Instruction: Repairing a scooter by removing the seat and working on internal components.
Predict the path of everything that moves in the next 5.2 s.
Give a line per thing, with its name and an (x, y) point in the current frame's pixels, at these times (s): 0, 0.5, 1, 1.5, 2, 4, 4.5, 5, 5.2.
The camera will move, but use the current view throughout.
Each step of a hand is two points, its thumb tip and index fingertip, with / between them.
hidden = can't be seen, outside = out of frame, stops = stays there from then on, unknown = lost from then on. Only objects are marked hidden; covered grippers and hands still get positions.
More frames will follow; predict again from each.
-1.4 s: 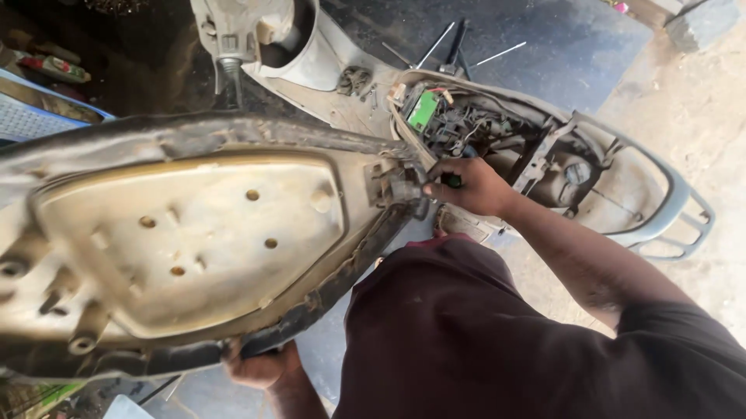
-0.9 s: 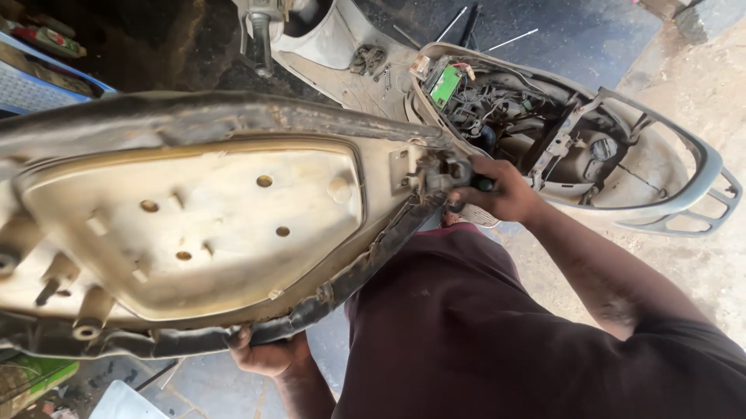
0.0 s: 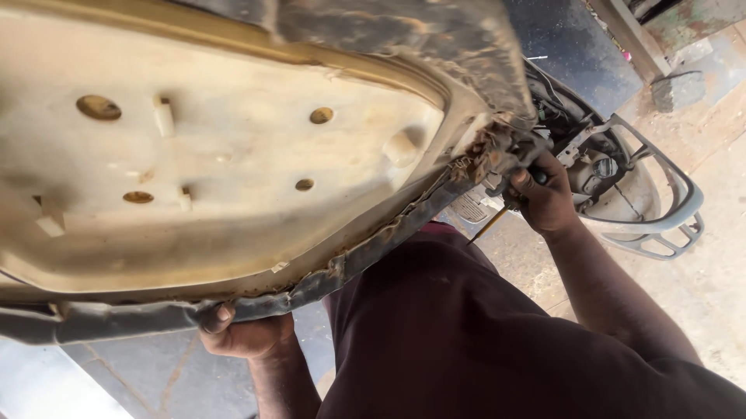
scooter seat with beige underside: (186, 157) (177, 177) (179, 175) (209, 144) (293, 62) (389, 89) (423, 140) (262, 164) (231, 145)
green and yellow screwdriver: (505, 209) (506, 217) (507, 220) (519, 211) (551, 214) hidden hidden hidden hidden
left hand: (221, 308)/(197, 255) (215, 320)/(200, 272) (218, 310)/(207, 264) (244, 281)/(235, 239) (319, 214)/(316, 189) unknown
right hand: (518, 173)/(513, 165) (516, 184)/(516, 175) (501, 175)/(500, 170) (525, 155)/(521, 157) (541, 154)/(533, 154) (453, 161)/(452, 166) (441, 195)/(444, 189) (400, 175)/(404, 178) (345, 162)/(353, 170)

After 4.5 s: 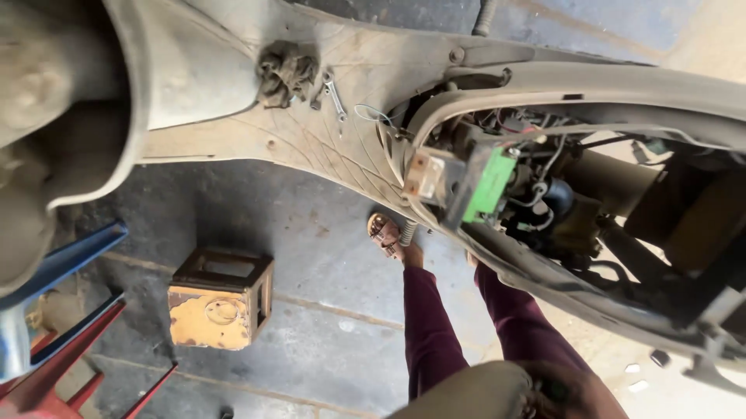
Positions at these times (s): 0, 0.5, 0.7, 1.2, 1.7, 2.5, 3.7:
scooter seat with beige underside: (460, 398) outside outside (186, 350) (198, 347) stops
green and yellow screwdriver: hidden hidden hidden (380, 329) (369, 282) (335, 125) (335, 125)
dirty crumpled rag: (287, 74) (287, 74) (287, 74) (287, 74) (287, 74) (282, 69) (435, 192)
right hand: (525, 383)/(522, 352) (443, 378)/(450, 364) (353, 337)/(369, 333) (323, 310)/(328, 298) (320, 266)/(321, 259) (309, 90)/(275, 55) (464, 211)/(449, 174)

